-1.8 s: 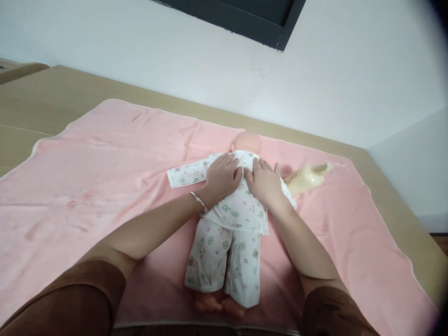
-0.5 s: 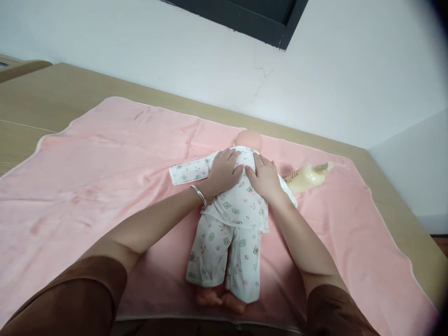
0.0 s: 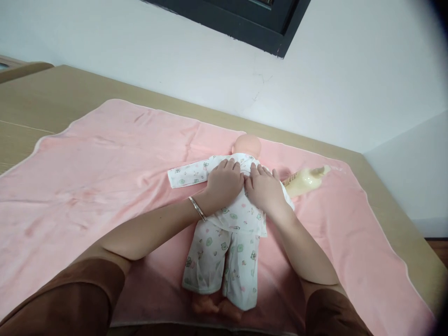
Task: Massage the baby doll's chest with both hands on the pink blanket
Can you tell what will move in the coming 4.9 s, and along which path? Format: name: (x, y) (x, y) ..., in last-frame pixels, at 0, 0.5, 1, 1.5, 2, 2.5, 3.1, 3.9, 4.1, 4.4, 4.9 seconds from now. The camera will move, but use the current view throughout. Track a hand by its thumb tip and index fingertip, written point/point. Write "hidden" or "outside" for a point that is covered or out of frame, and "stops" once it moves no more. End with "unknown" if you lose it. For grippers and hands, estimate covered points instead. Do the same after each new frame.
left hand: (241, 173)/(240, 165) (244, 171)/(243, 162) (242, 170)/(241, 158) (242, 171)/(241, 160) (241, 170)/(241, 155) (242, 170)/(240, 156) (244, 171)/(243, 166) (242, 171)/(241, 159) (243, 172)/(244, 161) (240, 172)/(244, 165) (238, 169)/(241, 157)

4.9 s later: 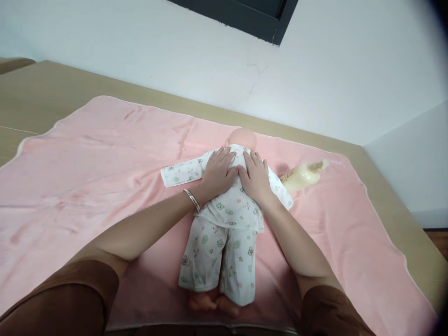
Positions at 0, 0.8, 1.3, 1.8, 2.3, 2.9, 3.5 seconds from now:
left hand: (234, 167)/(236, 154) (230, 162)/(236, 155) (227, 159)/(235, 154) (228, 159)/(235, 154) (229, 159)/(234, 155) (259, 176)/(257, 161) (302, 158)/(307, 166)
right hand: (241, 166)/(244, 152) (243, 168)/(239, 153) (232, 175)/(232, 159) (232, 174)/(232, 157) (233, 173)/(232, 156) (309, 192)/(303, 156) (331, 162)/(317, 171)

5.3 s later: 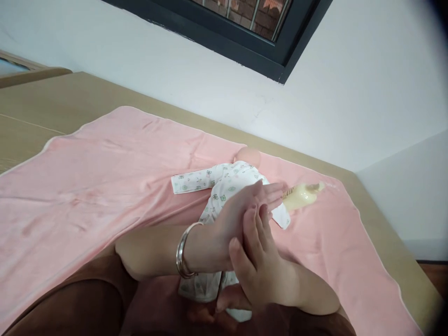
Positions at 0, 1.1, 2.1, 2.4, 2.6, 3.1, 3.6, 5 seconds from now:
right hand: (208, 307)/(226, 244) (227, 228)/(225, 183) (235, 194)/(239, 175) (239, 184)/(236, 170) (240, 184)/(251, 171) (237, 185)/(237, 169) (246, 180)/(254, 174) (249, 180)/(251, 175)

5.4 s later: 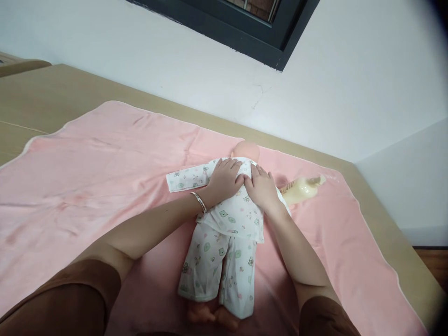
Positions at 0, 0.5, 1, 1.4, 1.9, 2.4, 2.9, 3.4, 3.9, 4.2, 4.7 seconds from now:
right hand: (247, 175)/(251, 167) (247, 179)/(249, 180) (247, 175)/(250, 172) (246, 176)/(251, 170) (246, 175)/(250, 165) (246, 178)/(249, 169) (247, 177)/(251, 170) (246, 178)/(251, 168) (246, 175)/(253, 164) stops

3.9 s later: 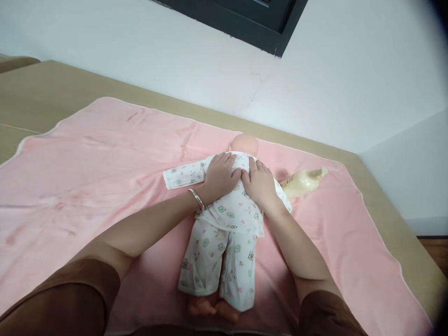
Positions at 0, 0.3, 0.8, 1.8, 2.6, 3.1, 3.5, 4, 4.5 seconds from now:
right hand: (244, 170)/(251, 158) (244, 170)/(251, 158) (244, 171)/(250, 157) (245, 171)/(246, 159) (244, 170)/(250, 158) (241, 171)/(243, 154) (239, 174)/(239, 160) (237, 175)/(236, 161) (237, 174)/(235, 161)

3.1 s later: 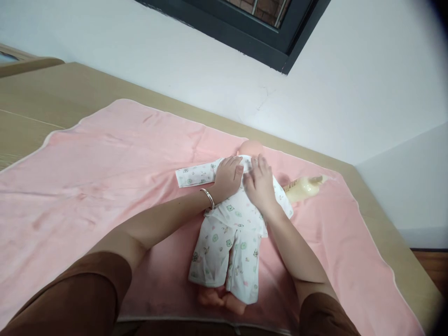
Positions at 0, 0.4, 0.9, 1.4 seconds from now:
right hand: (249, 174)/(251, 158) (246, 176)/(247, 163) (244, 177)/(243, 165) (244, 176)/(243, 164)

